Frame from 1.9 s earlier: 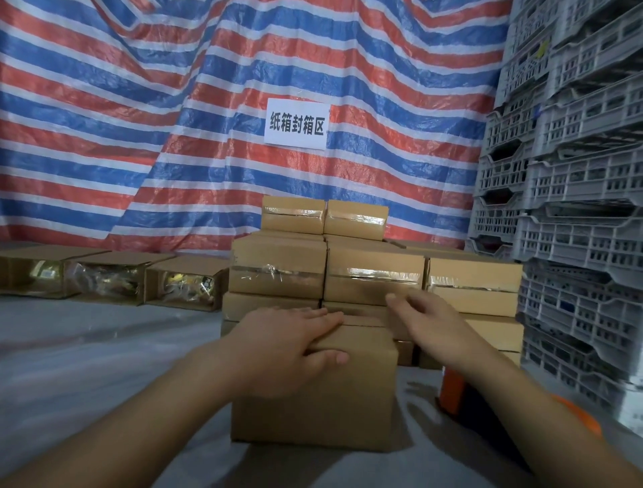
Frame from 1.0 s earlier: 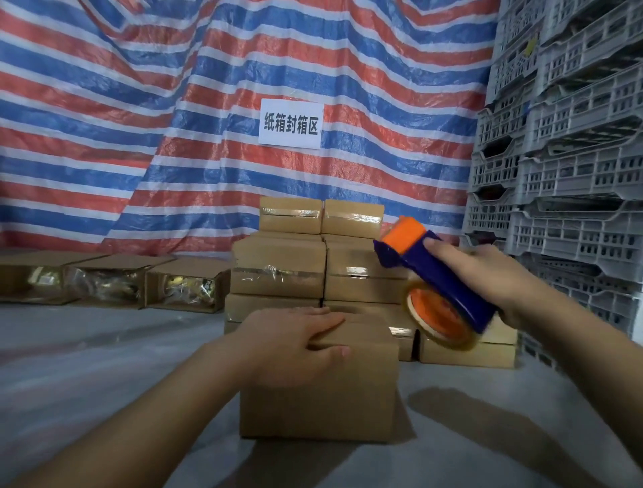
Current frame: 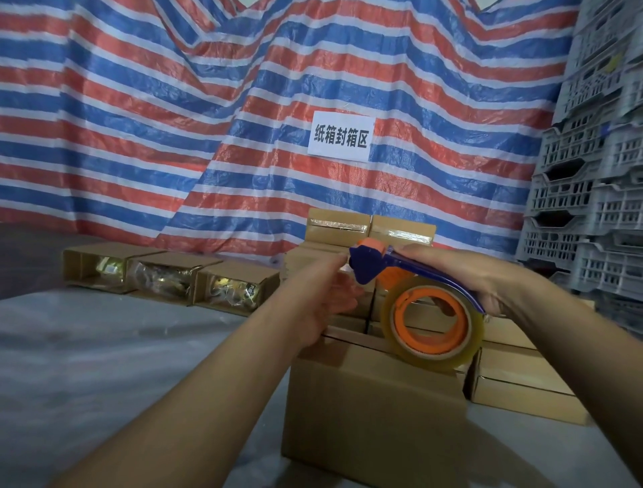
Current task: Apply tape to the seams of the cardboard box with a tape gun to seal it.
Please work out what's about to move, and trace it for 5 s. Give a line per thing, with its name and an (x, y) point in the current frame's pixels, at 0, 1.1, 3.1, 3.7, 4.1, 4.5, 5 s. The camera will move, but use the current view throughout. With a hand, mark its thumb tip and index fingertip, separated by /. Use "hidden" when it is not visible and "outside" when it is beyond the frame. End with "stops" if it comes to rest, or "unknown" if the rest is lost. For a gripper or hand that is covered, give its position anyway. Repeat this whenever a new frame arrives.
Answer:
brown cardboard box: (376, 411) (376, 411) (382, 417) (392, 426) (395, 424) (395, 420) (407, 422)
blue and orange tape gun: (420, 302) (417, 319) hidden hidden hidden (563, 383) outside
left hand: (358, 261)/(361, 278) (292, 321)/(294, 322) (326, 321)/(324, 345) (401, 373)/(379, 327) (396, 371)/(381, 323) (496, 423)/(445, 344) (482, 416)/(468, 346)
right hand: (396, 249)/(390, 270) (362, 269)/(366, 287) unknown

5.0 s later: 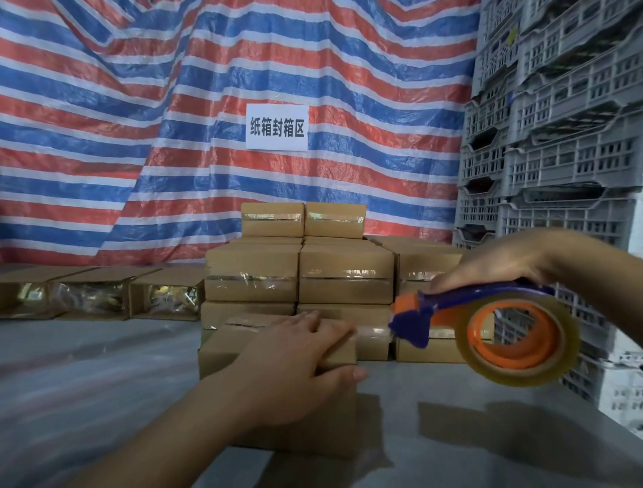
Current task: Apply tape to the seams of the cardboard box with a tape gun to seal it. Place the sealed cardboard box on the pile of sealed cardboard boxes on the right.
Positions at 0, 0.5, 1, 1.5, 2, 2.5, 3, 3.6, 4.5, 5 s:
brown cardboard box: (279, 387) (279, 388) (278, 391) (282, 389) (284, 389) (287, 387) (287, 381) (408, 184) (400, 233) (399, 225)
blue and orange tape gun: (490, 324) (458, 346) (449, 369) (451, 407) (414, 383) stops
left hand: (362, 370)/(360, 311) (362, 368)/(363, 315) (362, 368)/(358, 318) (362, 367)/(357, 316) (355, 377)/(350, 314) (327, 373)/(314, 273) (229, 349)/(227, 316) (363, 160)/(364, 165) (375, 196)/(360, 201) (359, 169)/(356, 182)
right hand: (420, 292)/(453, 320) (385, 318)/(421, 322) (407, 338)/(446, 341) (406, 365)/(456, 387) (338, 316)/(348, 299) (335, 349)/(328, 343) (318, 372)/(360, 313) (425, 148)/(421, 170) (413, 200)/(409, 218) (409, 165)/(411, 178)

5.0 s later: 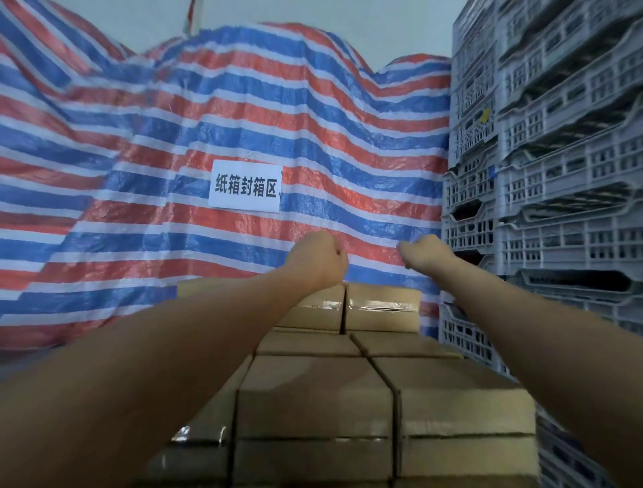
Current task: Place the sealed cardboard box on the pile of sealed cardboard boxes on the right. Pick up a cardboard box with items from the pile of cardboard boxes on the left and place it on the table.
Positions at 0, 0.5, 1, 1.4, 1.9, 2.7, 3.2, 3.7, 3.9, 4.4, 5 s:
right hand: (402, 244)/(405, 260) (205, 462)/outside outside outside outside outside outside outside outside outside outside

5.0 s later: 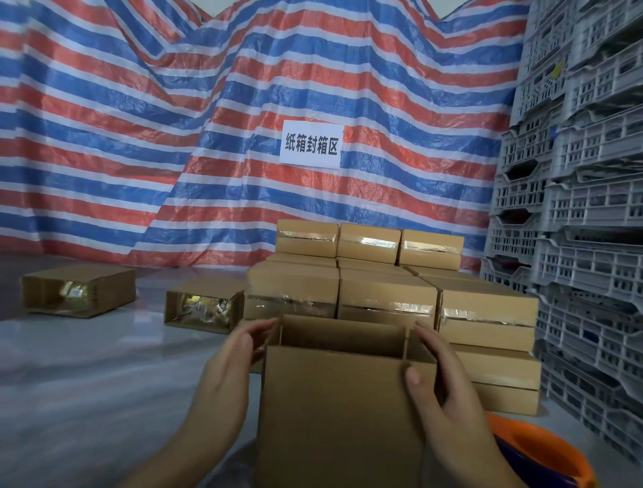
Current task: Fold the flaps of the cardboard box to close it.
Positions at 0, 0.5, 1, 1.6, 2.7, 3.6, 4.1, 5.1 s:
blue and orange tape gun: (537, 458) (537, 458) (537, 458) (537, 458) (537, 458) (537, 458) (537, 458) (510, 467)
cardboard box with bagged items: (347, 408) (346, 404) (349, 409) (347, 412) (343, 412) (343, 418) (343, 422) (342, 433)
left hand: (255, 324)/(280, 325) (282, 371)/(279, 321) (298, 370)/(313, 349) (295, 369)/(309, 348) (286, 330)/(316, 353) (299, 362)/(292, 289) (296, 357)/(313, 301) (383, 404)/(378, 345)

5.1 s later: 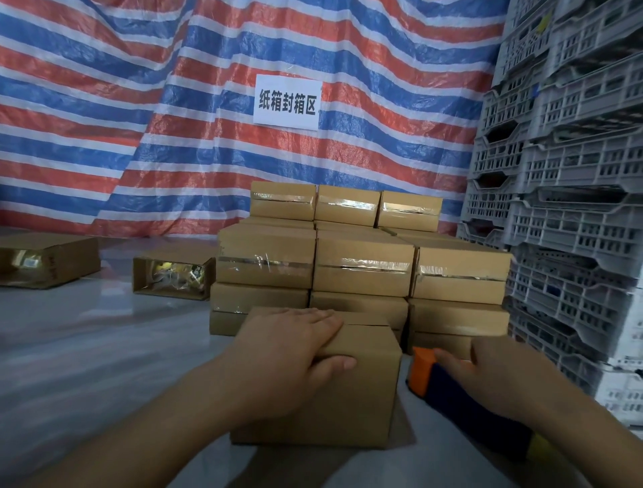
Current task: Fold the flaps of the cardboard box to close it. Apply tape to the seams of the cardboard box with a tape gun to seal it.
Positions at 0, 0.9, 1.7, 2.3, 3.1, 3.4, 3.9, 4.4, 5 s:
blue and orange tape gun: (477, 405) (344, 266) (345, 274) (349, 271) (358, 269) (354, 268) (350, 269) stops
left hand: (357, 354)/(354, 299) (269, 258)/(303, 286) (289, 244)/(295, 267) (297, 251)/(317, 254) (285, 238)/(316, 254) (286, 224)/(297, 247) (293, 235)/(300, 255) (278, 233)/(281, 247) (272, 220)/(282, 252)
right hand: (430, 345)/(470, 374) (338, 219)/(339, 248) (329, 228)/(328, 254) (334, 225)/(329, 250) (352, 225)/(343, 258) (345, 227)/(337, 257) (340, 225)/(337, 260) (337, 225)/(334, 253) (338, 225)/(336, 259)

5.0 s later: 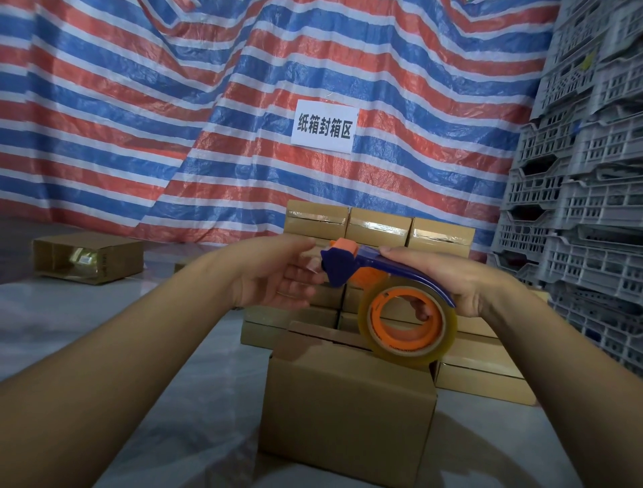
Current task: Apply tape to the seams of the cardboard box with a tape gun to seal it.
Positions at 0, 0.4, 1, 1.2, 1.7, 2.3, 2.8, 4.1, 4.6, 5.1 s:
blue and orange tape gun: (394, 299) (394, 298) (422, 319) (428, 324) (396, 318) (389, 320) (389, 320) (475, 351) (500, 370) (557, 385)
cardboard box with bagged items: (349, 405) (349, 405) (349, 405) (349, 405) (349, 405) (349, 405) (349, 405) (342, 406) (336, 401) (329, 396)
left hand: (316, 242)/(323, 273) (315, 279)/(321, 279) (298, 308)/(303, 303) (299, 308)/(303, 302) (267, 330)/(271, 324) (279, 333)/(280, 348) (265, 328)/(267, 346) (379, 360)/(364, 314) (403, 374)/(371, 327) (450, 404)/(433, 333)
right hand: (379, 253)/(372, 284) (374, 253)/(370, 281) (386, 278)/(378, 291) (393, 284)/(388, 298) (345, 283)/(358, 301) (333, 290)/(351, 307) (335, 289)/(350, 306) (430, 309)/(433, 328) (460, 326)/(473, 355) (501, 341)/(524, 374)

